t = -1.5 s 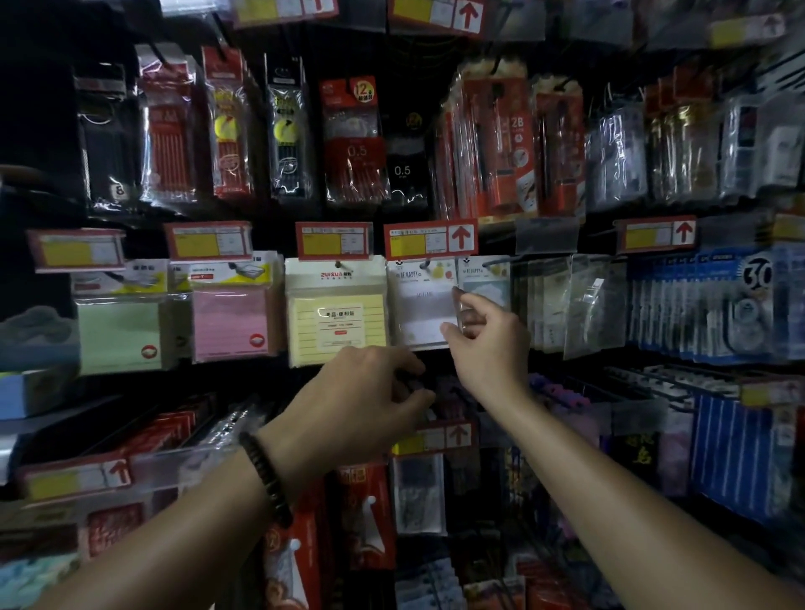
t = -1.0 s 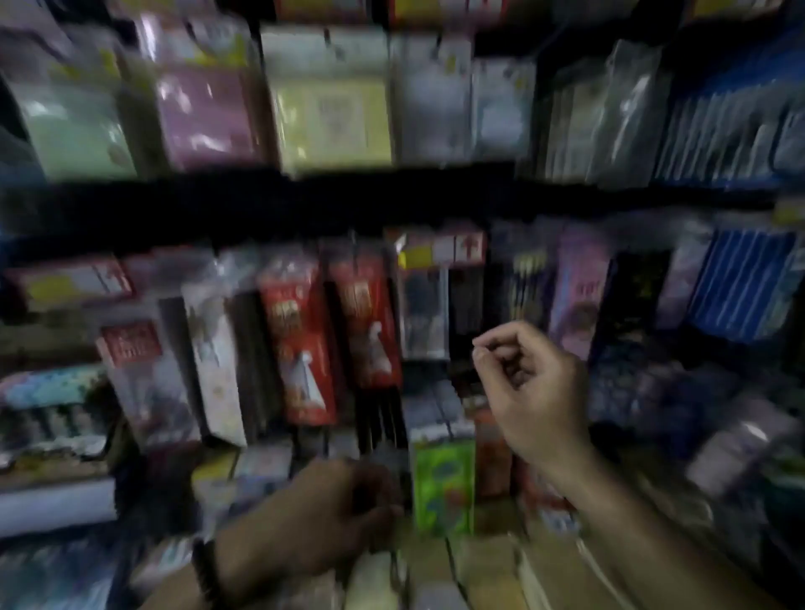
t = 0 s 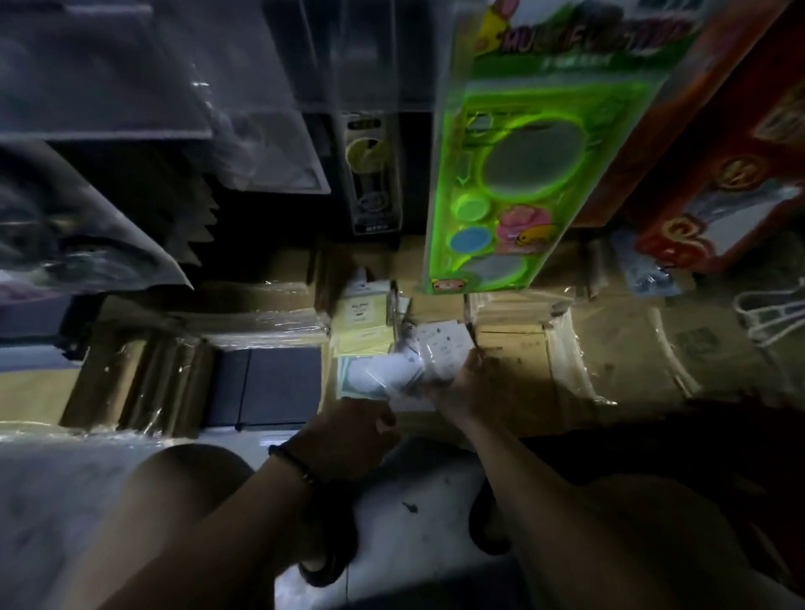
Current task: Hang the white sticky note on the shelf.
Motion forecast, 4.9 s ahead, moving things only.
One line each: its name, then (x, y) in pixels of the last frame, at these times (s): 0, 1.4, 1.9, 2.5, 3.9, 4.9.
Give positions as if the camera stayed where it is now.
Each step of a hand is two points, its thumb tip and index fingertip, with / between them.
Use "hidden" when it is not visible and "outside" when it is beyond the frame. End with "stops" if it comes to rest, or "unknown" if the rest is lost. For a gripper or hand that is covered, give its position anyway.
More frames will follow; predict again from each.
white sticky note pack with blue print: (443, 350) (494, 420) hidden hidden hidden hidden
left hand: (390, 433)/(388, 417) (436, 447)/(433, 387) unknown
right hand: (416, 380)/(472, 350) (522, 452)/(551, 392) unknown

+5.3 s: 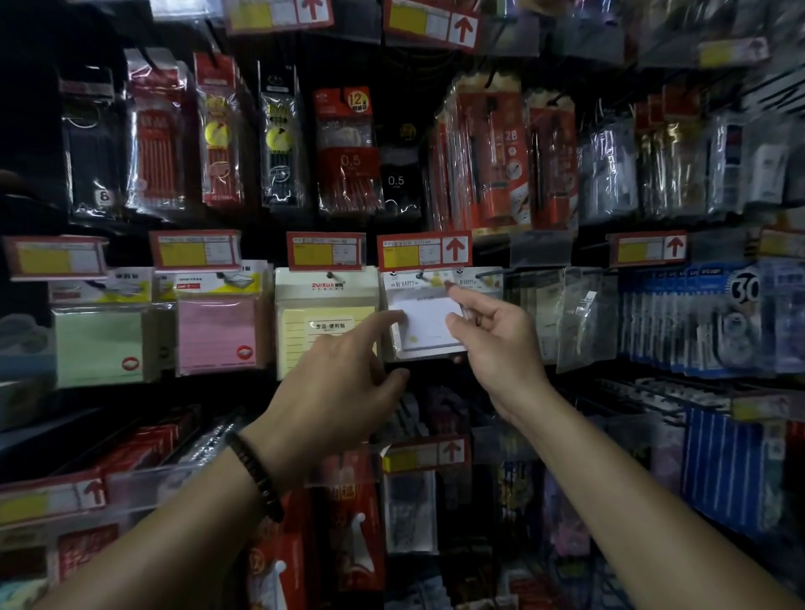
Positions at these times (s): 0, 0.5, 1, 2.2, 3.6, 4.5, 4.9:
white sticky note pack with yellow fruit print: (425, 316) (411, 305) stops
yellow lined sticky note pack: hidden hidden outside outside outside outside (324, 387)
yellow lined sticky note pack: hidden hidden hidden hidden outside outside (180, 544)
left hand: (409, 362)/(404, 296) (402, 432)/(405, 408) outside outside outside outside/(319, 570) (240, 500)/(277, 340)
right hand: (450, 318)/(453, 287) (440, 366)/(447, 335) outside outside outside (418, 571)/(418, 518) (375, 365)/(381, 327)

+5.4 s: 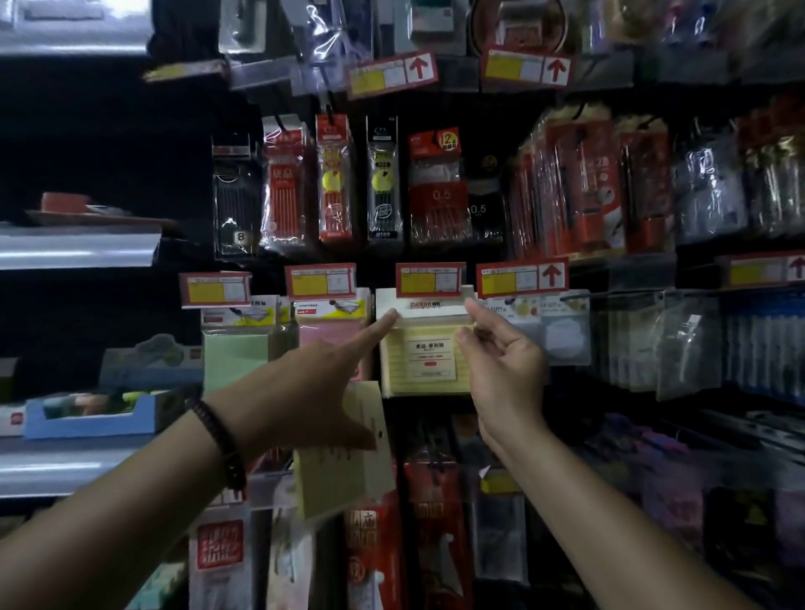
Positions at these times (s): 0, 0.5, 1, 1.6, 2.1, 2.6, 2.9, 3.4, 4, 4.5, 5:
yellow lined sticky note pack: (343, 455) (352, 443) (356, 449) (414, 410) (424, 347) (427, 345) (430, 345) (423, 336) stops
left hand: (370, 437)/(394, 304) (375, 429)/(392, 303) (382, 432)/(397, 312) (382, 401)/(390, 359) (391, 352)/(389, 304) (396, 356)/(392, 308) (398, 389)/(405, 331) (416, 403)/(411, 357) outside outside outside
right hand: (461, 333)/(470, 304) (460, 324)/(467, 300) (457, 333)/(466, 309) (444, 415)/(451, 373) (454, 334)/(468, 309) (457, 332)/(472, 311) (443, 360)/(460, 321) (419, 392)/(436, 349) outside outside outside

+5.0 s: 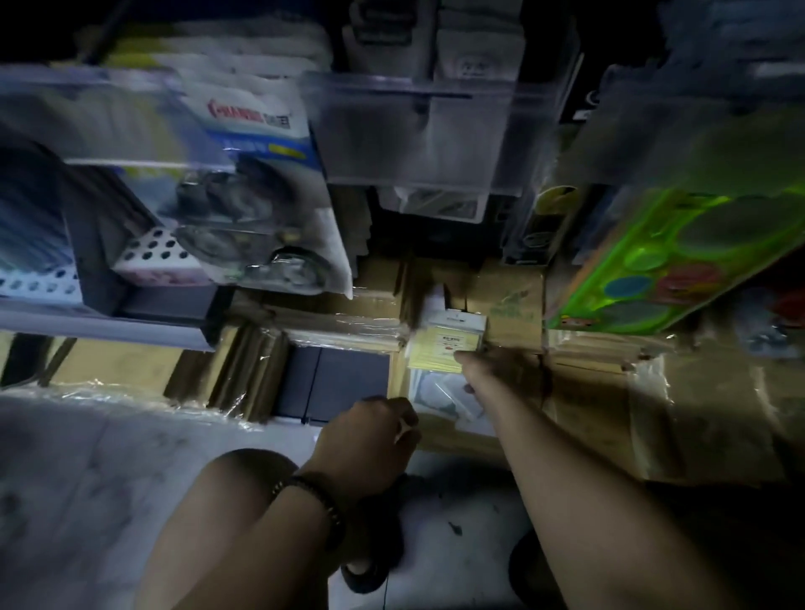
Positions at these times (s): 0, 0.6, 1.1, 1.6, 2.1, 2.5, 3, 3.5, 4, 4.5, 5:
yellow lined sticky note pack: (447, 342) (457, 342) (481, 387) (622, 520) hidden hidden hidden hidden hidden hidden hidden
yellow lined sticky note pack: hidden (420, 348) (427, 377) (441, 433) hidden hidden hidden hidden hidden hidden hidden
left hand: (419, 430)/(417, 420) (430, 427)/(427, 414) (434, 402)/(413, 387) (512, 518)/(480, 426) unknown
right hand: (457, 350)/(463, 359) (465, 361)/(449, 374) (482, 410)/(480, 407) (639, 508)/(741, 416) unknown

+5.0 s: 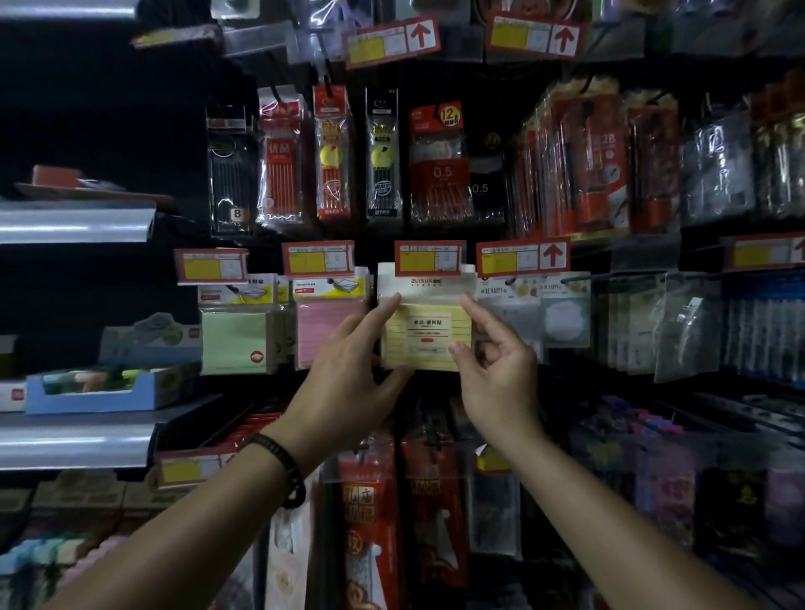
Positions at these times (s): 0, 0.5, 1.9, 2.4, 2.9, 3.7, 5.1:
white sticky note pack with blue print: hidden hidden outside outside outside outside (621, 391)
white sticky note pack with small print: hidden hidden hidden hidden hidden outside (463, 493)
white sticky note pack with blue print: hidden hidden hidden hidden hidden outside (446, 520)
left hand: (409, 362)/(391, 285) (411, 366)/(389, 288) outside outside outside outside (489, 461)/(542, 336)
right hand: (452, 344)/(464, 295) (453, 343)/(462, 300) outside outside outside outside (575, 394)/(584, 347)

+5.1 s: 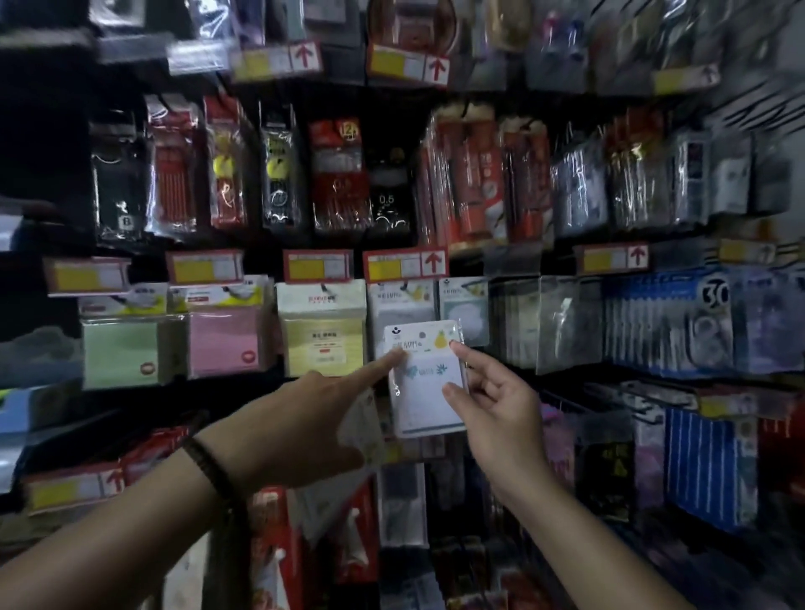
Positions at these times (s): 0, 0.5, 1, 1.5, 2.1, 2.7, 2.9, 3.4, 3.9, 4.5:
white sticky note pack with blue print: (426, 379) (401, 320) (389, 319) (368, 307) (368, 307) hidden hidden hidden hidden hidden
white sticky note pack with small print: (337, 484) (330, 440) (338, 434) (348, 427) (405, 360) (404, 324) (406, 324) (403, 325) (403, 325) hidden
white sticky note pack with blue print: (313, 509) (302, 457) (310, 453) (309, 458) (351, 409) (354, 412) (358, 411) (355, 417) (381, 361) (405, 324)
left hand: (366, 453)/(406, 335) (352, 431)/(393, 315) (354, 425)/(388, 311) (354, 413)/(356, 375) (376, 382)/(342, 326) (374, 391)/(381, 292) (377, 393)/(382, 295) (359, 378)/(369, 324) (375, 389)/(367, 321) (393, 391)/(382, 315)
right hand: (448, 387)/(454, 344) (430, 330)/(436, 294) (423, 323)/(436, 292) (426, 342)/(437, 316) (421, 390)/(450, 339) (428, 340)/(439, 302) (433, 339)/(441, 305) (425, 343)/(439, 315) (396, 382)/(408, 332) (425, 333)/(430, 304)

